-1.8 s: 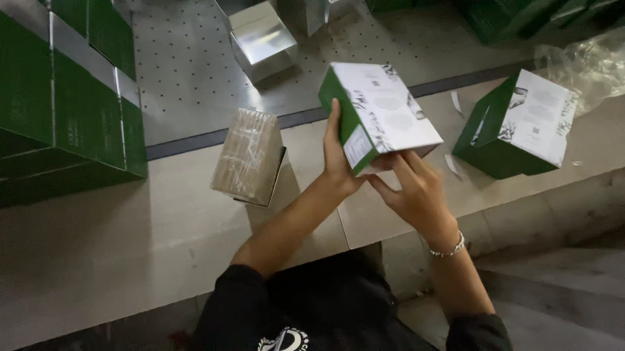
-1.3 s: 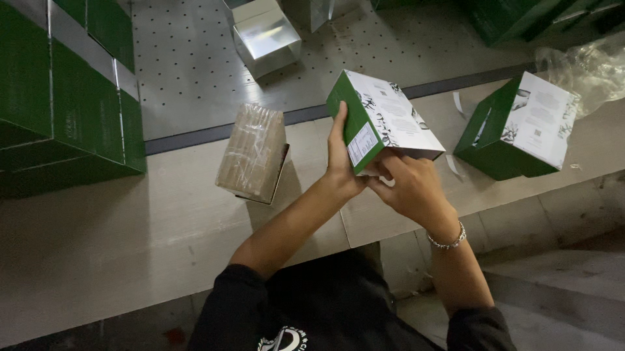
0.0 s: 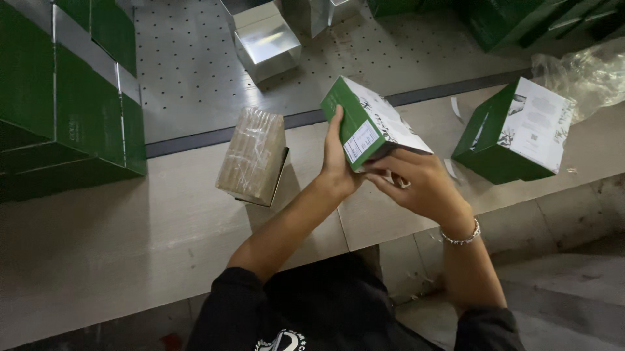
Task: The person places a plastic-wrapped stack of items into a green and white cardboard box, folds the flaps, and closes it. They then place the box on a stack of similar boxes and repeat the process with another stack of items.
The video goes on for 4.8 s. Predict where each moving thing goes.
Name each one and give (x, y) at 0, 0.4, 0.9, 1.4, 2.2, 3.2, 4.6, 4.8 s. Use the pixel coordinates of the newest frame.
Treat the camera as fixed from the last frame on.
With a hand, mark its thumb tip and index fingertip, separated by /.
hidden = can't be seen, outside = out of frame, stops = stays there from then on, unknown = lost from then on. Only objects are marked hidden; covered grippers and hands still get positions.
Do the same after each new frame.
green and white cardboard box: (371, 125) (360, 128) (369, 127) (370, 128) (370, 128) (362, 128) (425, 147) (412, 134)
left hand: (340, 110)/(375, 124) (333, 116)/(367, 131) (335, 114)/(369, 131) (333, 112)/(373, 127) (335, 114)/(379, 130) (324, 113)/(366, 127) (391, 202)/(400, 136) (375, 257)/(382, 211)
right hand: (372, 184)/(375, 176) (375, 176)/(375, 174) (364, 183)/(378, 180) (362, 191)/(365, 180) (373, 180)/(374, 178) (359, 184)/(370, 183) (391, 205)/(395, 174) (413, 195)/(418, 168)

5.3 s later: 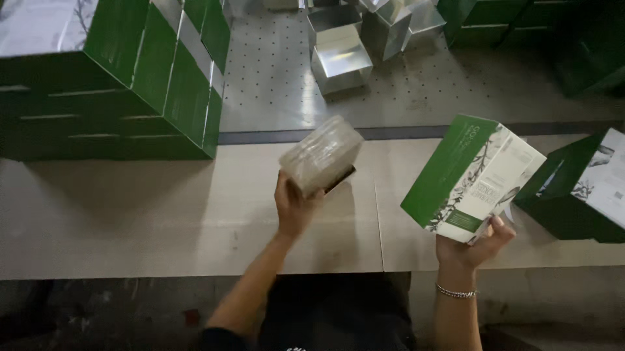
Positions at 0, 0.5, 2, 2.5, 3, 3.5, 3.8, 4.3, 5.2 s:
green and white cardboard box: (473, 178) (472, 174) (372, 100) (386, 136) (374, 112) (363, 134) (363, 137) (360, 153) (370, 156)
plastic-wrapped stack of brown items: (320, 156) (341, 166) hidden hidden (333, 189) hidden hidden hidden hidden
left hand: (325, 196)/(306, 174) (318, 200)/(316, 167) (306, 161)/(299, 101) (311, 187)/(304, 118) (302, 172)/(309, 123) (316, 193)/(313, 146) (337, 210)/(322, 155) (334, 204)/(318, 157) (339, 200)/(311, 148)
right hand: (498, 224)/(493, 181) (495, 211)/(477, 188) (378, 168)/(388, 156) (388, 166)/(390, 160) (389, 165)/(384, 167) (372, 186)/(375, 148) (374, 194)/(384, 155) (368, 195)/(381, 155) (377, 204)/(383, 185)

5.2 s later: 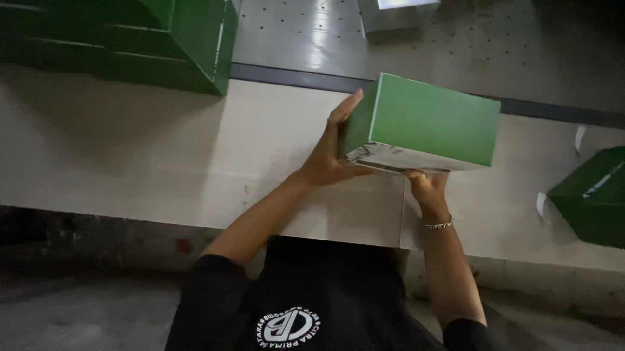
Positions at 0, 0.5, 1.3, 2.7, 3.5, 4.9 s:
green and white cardboard box: (420, 127) (423, 134) (413, 137) (404, 128) (396, 123) (417, 125)
left hand: (381, 178)/(361, 109) (376, 173)/(367, 111) (352, 165)/(364, 119) (341, 171)/(350, 111) (345, 170)/(354, 116) (344, 176)/(349, 131)
right hand: (407, 178)/(417, 157) (414, 165)/(417, 154) (399, 189)/(400, 188) (395, 148)/(419, 139) (408, 179)/(408, 164) (385, 181)/(417, 124)

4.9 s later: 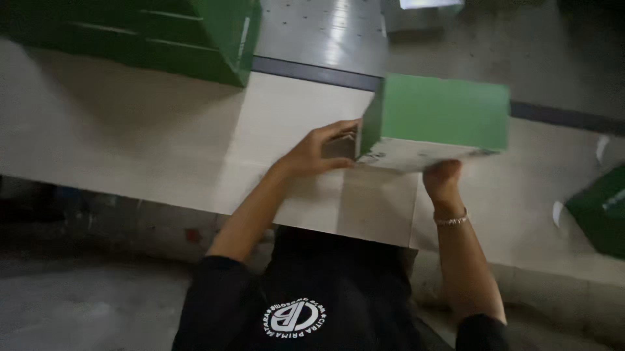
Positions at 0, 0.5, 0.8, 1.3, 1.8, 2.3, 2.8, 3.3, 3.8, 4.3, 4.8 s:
green and white cardboard box: (433, 122) (434, 121) (436, 129) (429, 123) (415, 138) (405, 103) (401, 118) (391, 112) (391, 132) (389, 129) (405, 113)
left hand: (357, 169)/(365, 125) (380, 179)/(372, 97) (377, 168)/(374, 108) (378, 157)/(370, 107) (386, 209)/(372, 131) (348, 133)/(341, 80) (346, 161)/(349, 99) (343, 147)/(349, 97) (330, 160)/(351, 104) (344, 111)/(367, 74) (381, 176)/(375, 123)
right hand: (398, 177)/(433, 120) (400, 167)/(430, 129) (399, 162)/(427, 134) (408, 153)/(428, 139) (421, 221)/(427, 186) (373, 144)/(451, 93) (379, 154)/(398, 132) (412, 148)/(412, 123) (424, 175)/(454, 111) (393, 212)/(445, 194) (407, 161)/(474, 97)

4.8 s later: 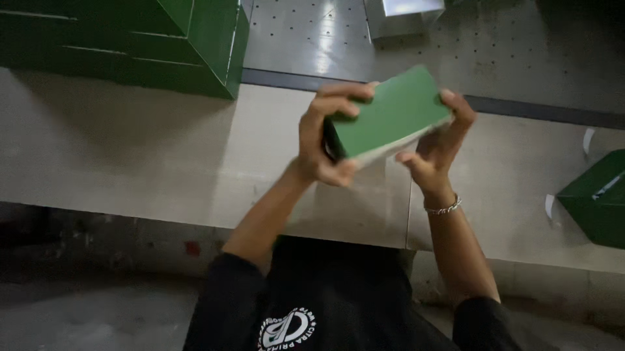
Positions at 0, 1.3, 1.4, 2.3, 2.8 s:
green and white cardboard box: (389, 117) (382, 125) (385, 123) (401, 135) (399, 127)
left hand: (368, 178)/(360, 127) (346, 154)/(373, 147) (348, 154)/(373, 146) (377, 170)/(388, 126) (371, 145)/(394, 126)
right hand: (395, 163)/(454, 98) (446, 160)/(413, 128) (447, 165)/(417, 131) (432, 182)/(438, 139) (446, 171)/(436, 134)

